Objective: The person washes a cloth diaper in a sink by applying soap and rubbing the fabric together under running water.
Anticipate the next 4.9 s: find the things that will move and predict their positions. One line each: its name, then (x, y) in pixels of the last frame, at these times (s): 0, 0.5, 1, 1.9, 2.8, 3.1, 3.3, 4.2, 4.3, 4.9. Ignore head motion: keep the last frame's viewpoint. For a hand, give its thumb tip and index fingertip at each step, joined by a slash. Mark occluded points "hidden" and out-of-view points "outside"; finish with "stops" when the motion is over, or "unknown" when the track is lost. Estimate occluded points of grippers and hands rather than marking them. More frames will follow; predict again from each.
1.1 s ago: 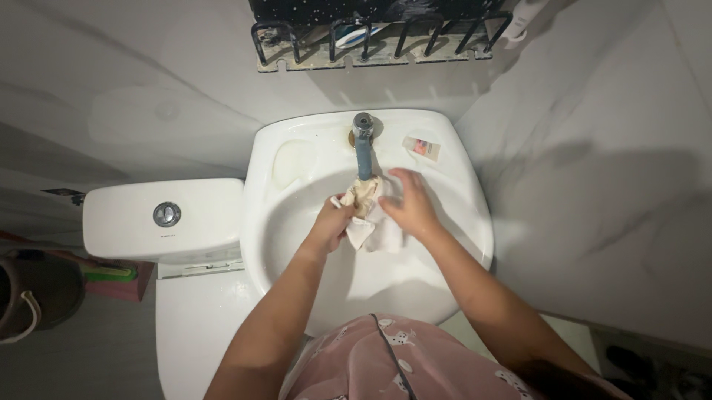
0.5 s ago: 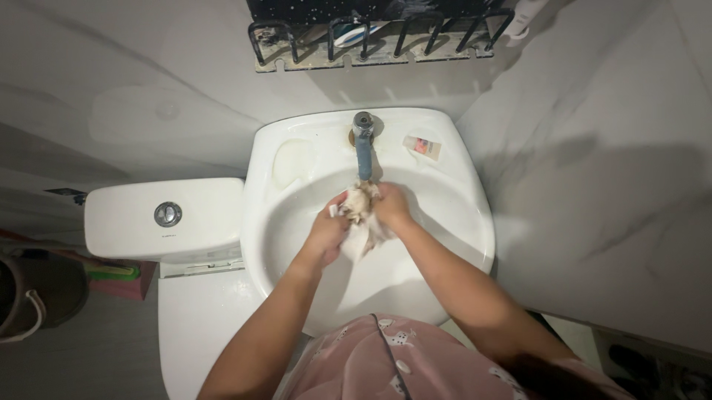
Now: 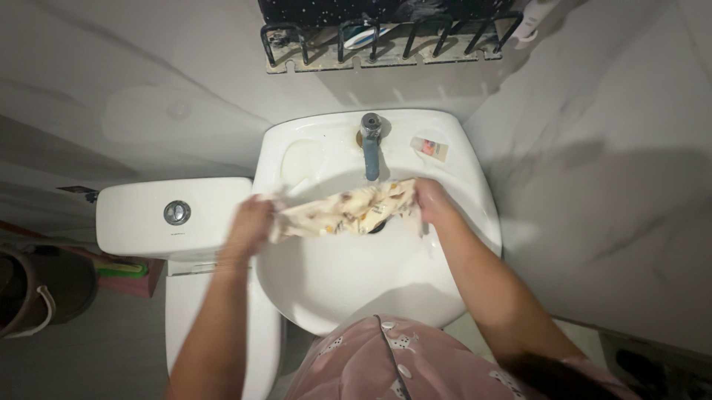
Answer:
cream bear-print cloth diaper: (345, 211) (394, 206) (362, 192) (373, 209) (357, 208) (361, 214) (358, 211) (376, 208) (377, 216) hidden
left hand: (280, 210)/(286, 202) (361, 232)/(345, 188) (356, 199)/(351, 177) (348, 180)/(360, 186) (339, 184)/(369, 190) (344, 192)/(363, 191) (340, 191)/(358, 187) (347, 185)/(381, 189) (356, 185)/(383, 190) (421, 238)/(430, 239)
right hand: (408, 183)/(397, 183) (404, 181)/(390, 183) (382, 193)/(381, 190) (384, 180)/(370, 183) (346, 218)/(353, 201) (355, 172)/(352, 149) (361, 138)/(359, 127) (366, 214)/(374, 186) (372, 215)/(373, 194) (379, 181)/(363, 178)

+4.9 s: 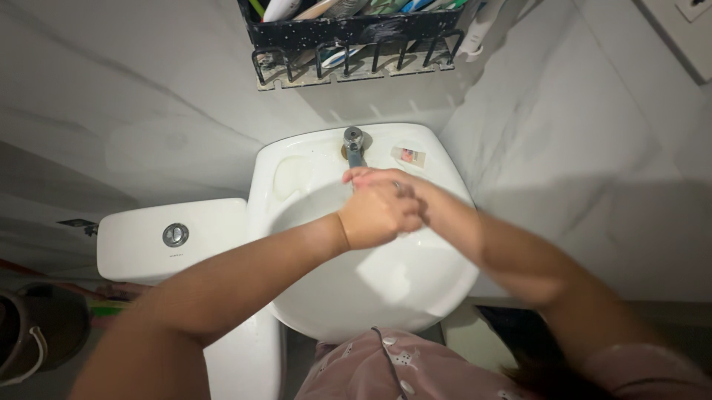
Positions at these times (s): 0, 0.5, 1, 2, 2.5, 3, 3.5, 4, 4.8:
cream bear-print cloth diaper: hidden hidden (375, 155) (361, 199) (360, 224) (357, 206) (353, 181) hidden hidden
left hand: (403, 226)/(411, 226) (394, 238)/(394, 237) (346, 167)/(332, 155) (402, 247)/(397, 244) (389, 263)/(386, 261) (333, 210)/(361, 224) (342, 164)/(327, 161) (398, 231)/(405, 226) (399, 264)/(393, 258)
right hand: (362, 181)/(348, 179) (358, 205)/(345, 212) (375, 148)/(374, 121) (356, 208)/(353, 213) (350, 236)/(337, 239) (337, 237)/(326, 224) (388, 146)/(390, 137) (343, 179)/(336, 177) (348, 222)/(347, 230)

